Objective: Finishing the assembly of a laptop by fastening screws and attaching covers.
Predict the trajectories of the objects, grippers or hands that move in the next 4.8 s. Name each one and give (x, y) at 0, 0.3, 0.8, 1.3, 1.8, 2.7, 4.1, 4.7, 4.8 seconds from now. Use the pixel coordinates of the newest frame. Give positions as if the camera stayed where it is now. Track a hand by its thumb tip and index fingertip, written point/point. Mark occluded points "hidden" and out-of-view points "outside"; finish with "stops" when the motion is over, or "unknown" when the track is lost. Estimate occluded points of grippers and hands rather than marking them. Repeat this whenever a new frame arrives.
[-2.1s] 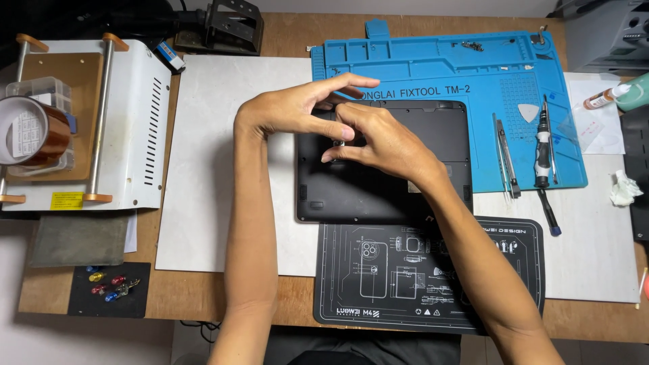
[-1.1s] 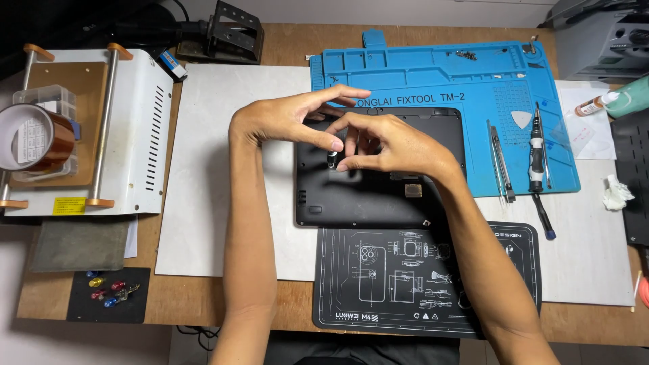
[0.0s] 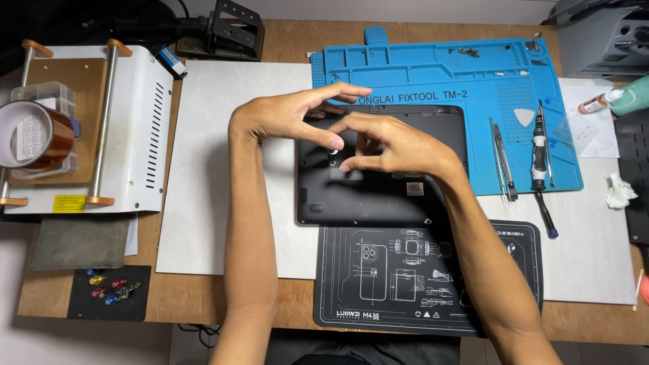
black and silver precision screwdriver: (334, 151) (335, 153) (337, 152) (337, 144) (393, 76) (400, 76) (419, 58) (444, 47) (456, 43)
left hand: (347, 152)/(374, 87) (348, 153)/(377, 89) (350, 152)/(378, 88) (344, 146)/(373, 75) (324, 84)/(326, 81) (328, 86)/(331, 85) (376, 77)/(370, 71) (345, 61)/(347, 60) (338, 67)/(340, 65)
right hand: (341, 171)/(329, 142) (339, 160)/(334, 146) (332, 163)/(337, 155) (328, 162)/(332, 150) (389, 78)/(384, 69) (394, 77)/(391, 69) (424, 47)/(426, 50) (436, 46)/(455, 28) (450, 41)/(466, 24)

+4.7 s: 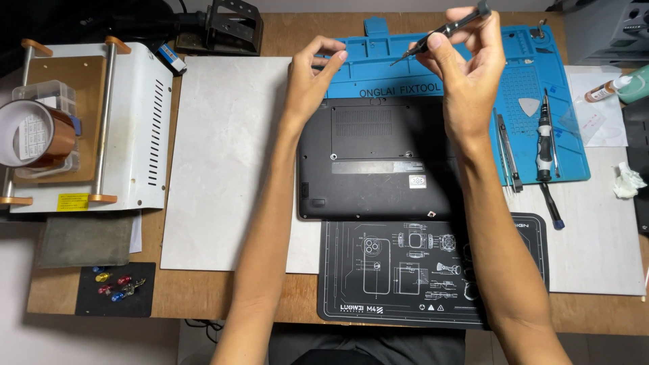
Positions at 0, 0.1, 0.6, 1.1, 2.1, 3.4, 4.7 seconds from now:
black and silver precision screwdriver: (442, 34) (454, 29) (511, 94) (522, 146) (507, 144) (502, 141) (503, 140)
left hand: (343, 53)/(345, 52) (336, 59)/(338, 57) (337, 75)/(340, 70) (360, 83)/(357, 83) (355, 83)/(354, 85) (347, 81)/(355, 80) (349, 82)/(360, 83)
right hand: (434, 34)/(453, 14) (448, 28)/(464, 10) (500, 100)/(562, 75) (512, 150)/(557, 140) (482, 148)/(523, 136) (496, 150)/(529, 131) (501, 150)/(528, 129)

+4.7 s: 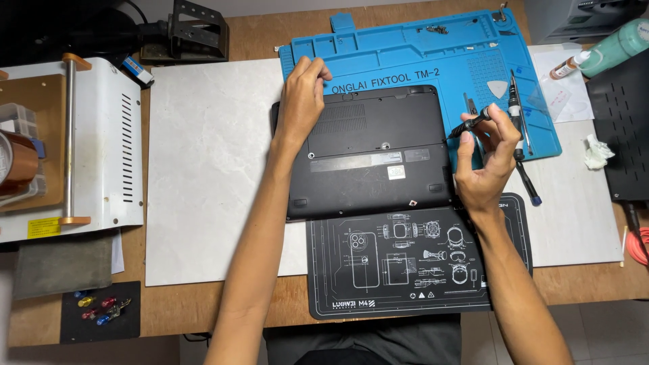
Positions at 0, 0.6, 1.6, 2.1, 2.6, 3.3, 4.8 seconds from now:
left hand: (317, 80)/(328, 81) (317, 80)/(328, 80) (322, 80)/(333, 81) (400, 104)/(408, 100) (425, 131)/(431, 121) (428, 130)/(430, 120) (404, 90)/(406, 87)
right hand: (470, 134)/(492, 111) (463, 135)/(489, 113) (455, 136)/(487, 121) (458, 132)/(490, 111) (456, 131)/(491, 107) (468, 127)/(480, 111) (470, 125)/(480, 110)

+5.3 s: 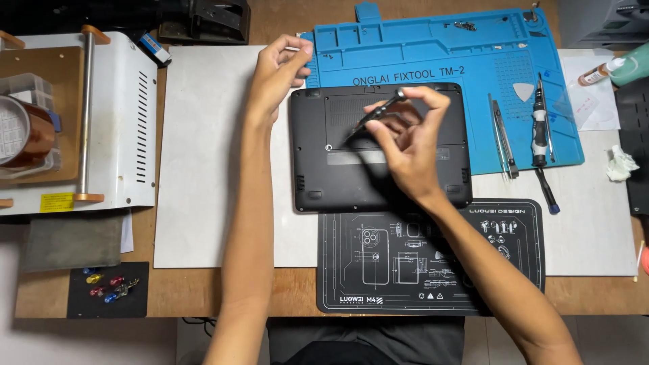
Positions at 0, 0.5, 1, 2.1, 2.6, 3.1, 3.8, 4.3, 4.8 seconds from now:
black and silver precision screwdriver: (375, 114) (300, 130) (296, 140) (297, 138) (295, 140) (294, 141) (293, 141) (365, 80) (356, 85)
left hand: (310, 47)/(311, 51) (313, 54)/(315, 56) (312, 57)/(320, 56) (330, 56)/(330, 53) (310, 44)/(309, 48) (296, 70)/(288, 67) (299, 75)/(293, 62) (318, 90)/(315, 75) (320, 89)/(317, 75)
right hand: (372, 126)/(406, 98) (307, 145)/(307, 120) (295, 150)/(298, 128) (299, 148)/(294, 130) (295, 152)/(292, 128) (291, 153)/(290, 129) (296, 150)/(285, 130) (358, 84)/(367, 68) (348, 92)/(356, 75)

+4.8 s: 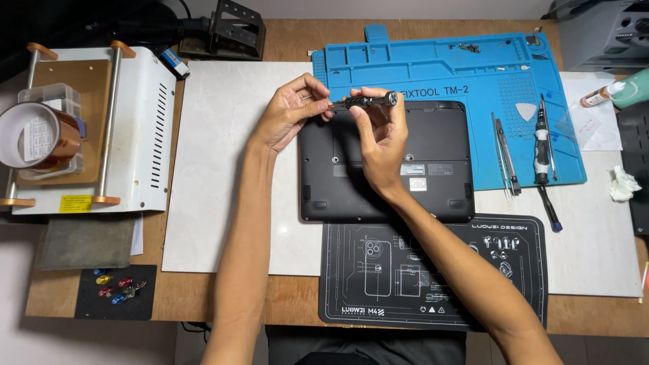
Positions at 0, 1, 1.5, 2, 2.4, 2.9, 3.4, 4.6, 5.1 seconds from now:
black and silver precision screwdriver: (365, 101) (367, 101) (427, 78) (514, 85) (500, 89) (492, 90) (498, 86) stops
left hand: (331, 104)/(328, 91) (336, 110)/(334, 95) (318, 82)/(334, 77) (319, 79)/(333, 76) (311, 75)/(315, 79) (311, 76)/(315, 81) (324, 83)/(327, 85) (334, 75)/(334, 78) (337, 74)/(337, 76)
right hand: (357, 107)/(365, 92) (356, 105)/(367, 91) (417, 84)/(431, 68) (508, 86)/(532, 76) (495, 97)/(527, 75) (477, 97)/(510, 76) (494, 95)/(516, 68) (488, 94)/(516, 75) (481, 94)/(511, 75)

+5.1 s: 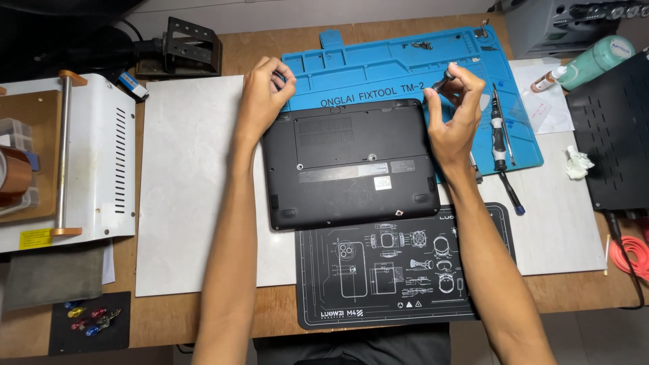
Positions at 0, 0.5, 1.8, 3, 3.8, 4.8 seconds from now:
black and silver precision screwdriver: (442, 83) (441, 79) (418, 98) (470, 94) (510, 89) (509, 89)
left hand: (291, 82)/(291, 84) (334, 91)/(331, 83) (380, 113)/(387, 101) (355, 93)/(332, 113) (335, 59)/(353, 103) (329, 62)/(344, 102)
right hand: (428, 90)/(451, 69) (432, 91)/(451, 63) (419, 98)/(430, 86) (466, 97)/(510, 96) (513, 90)/(556, 91) (514, 89)/(556, 91)

